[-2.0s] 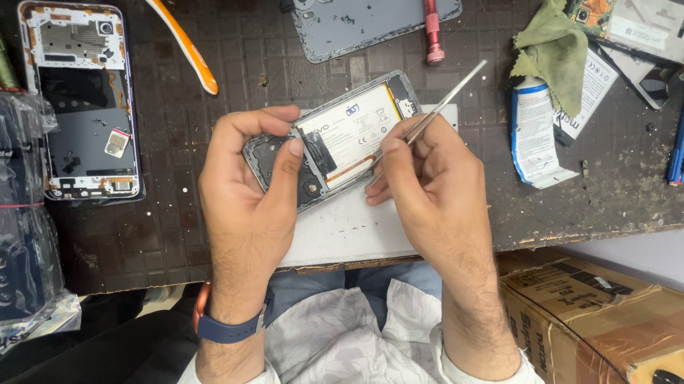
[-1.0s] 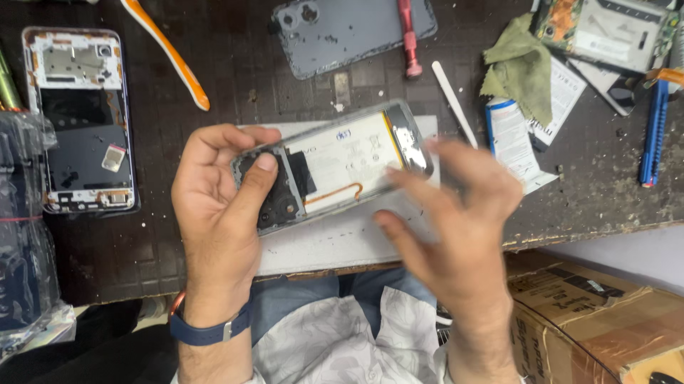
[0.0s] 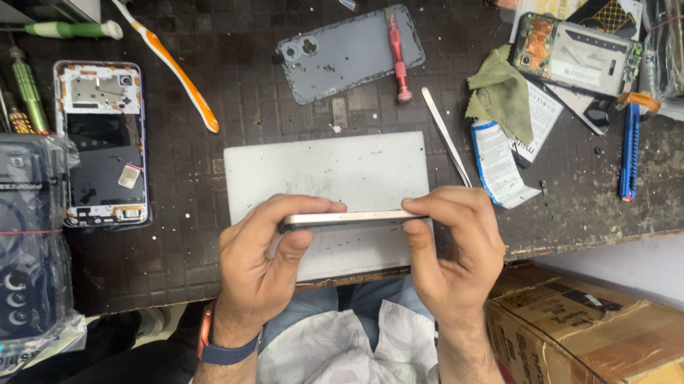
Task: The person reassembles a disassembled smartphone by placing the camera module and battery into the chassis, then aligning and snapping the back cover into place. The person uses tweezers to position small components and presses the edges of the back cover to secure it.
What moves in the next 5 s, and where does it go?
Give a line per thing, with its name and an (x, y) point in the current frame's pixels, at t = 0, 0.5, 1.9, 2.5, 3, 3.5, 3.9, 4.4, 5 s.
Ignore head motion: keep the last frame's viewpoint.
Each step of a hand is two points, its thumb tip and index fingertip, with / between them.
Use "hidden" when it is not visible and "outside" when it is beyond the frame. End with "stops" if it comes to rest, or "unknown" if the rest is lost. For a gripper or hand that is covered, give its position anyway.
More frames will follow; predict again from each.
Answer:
open smartphone with exposed white battery: (356, 220) (345, 229) (374, 224) (374, 223) (376, 225) (379, 224) (397, 250) (390, 239) (408, 253)
left hand: (314, 231)/(326, 205) (317, 240)/(327, 221) (314, 241)/(324, 214) (314, 240)/(321, 211) (317, 234)/(321, 209) (314, 233)/(314, 205) (320, 263)/(309, 233) (403, 322)/(412, 284) (381, 296)/(382, 272)
right hand: (404, 214)/(411, 201) (351, 233)/(360, 223) (432, 227)/(452, 204) (439, 224)/(456, 213) (458, 227)/(471, 214) (462, 223)/(476, 218) (474, 236)/(480, 234) (411, 281)/(440, 258) (405, 301)/(436, 290)

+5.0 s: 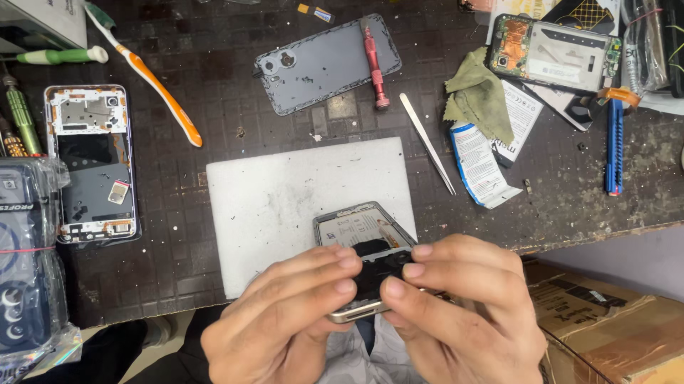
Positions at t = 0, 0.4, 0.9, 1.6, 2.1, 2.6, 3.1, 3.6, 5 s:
open smartphone with exposed white battery: (371, 254) (377, 255) (374, 254) (328, 223) (321, 223) (315, 224) (304, 222) (312, 224) (340, 218)
left hand: (346, 297)/(345, 274) (360, 301)/(357, 279) (323, 270)/(300, 237) (305, 243)/(295, 220) (302, 237)/(291, 231) (275, 243)/(257, 216) (269, 231)/(258, 226) (278, 236)/(260, 221) (340, 232)/(330, 215)
right hand: (373, 301)/(396, 288) (384, 299)/(405, 296) (449, 244)/(462, 239) (342, 242)/(357, 215) (328, 237)/(344, 224) (317, 238)/(313, 219) (288, 238)/(293, 225) (359, 220)/(373, 204) (410, 217)/(422, 199)

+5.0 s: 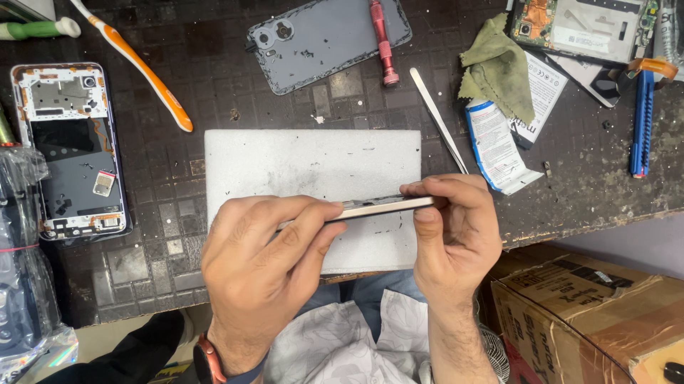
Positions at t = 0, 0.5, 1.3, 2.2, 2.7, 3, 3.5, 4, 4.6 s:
open smartphone with exposed white battery: (344, 211) (336, 215) (352, 233) (381, 258) (349, 245) (382, 269) (367, 273) (364, 301) (315, 296)
left hand: (344, 227)/(334, 210) (264, 235)/(240, 221) (274, 262)/(248, 242) (379, 352)/(312, 347) (250, 275)/(199, 255) (296, 261)/(283, 223) (380, 325)/(349, 276) (348, 329)/(332, 313) (274, 301)/(247, 254)
right hand: (419, 209)/(432, 189) (425, 204)/(435, 187) (439, 205)/(450, 188) (388, 213)/(401, 193) (426, 226)/(461, 214) (479, 295)/(579, 279) (344, 364)/(427, 349) (374, 312)/(432, 286) (357, 337)/(397, 312)

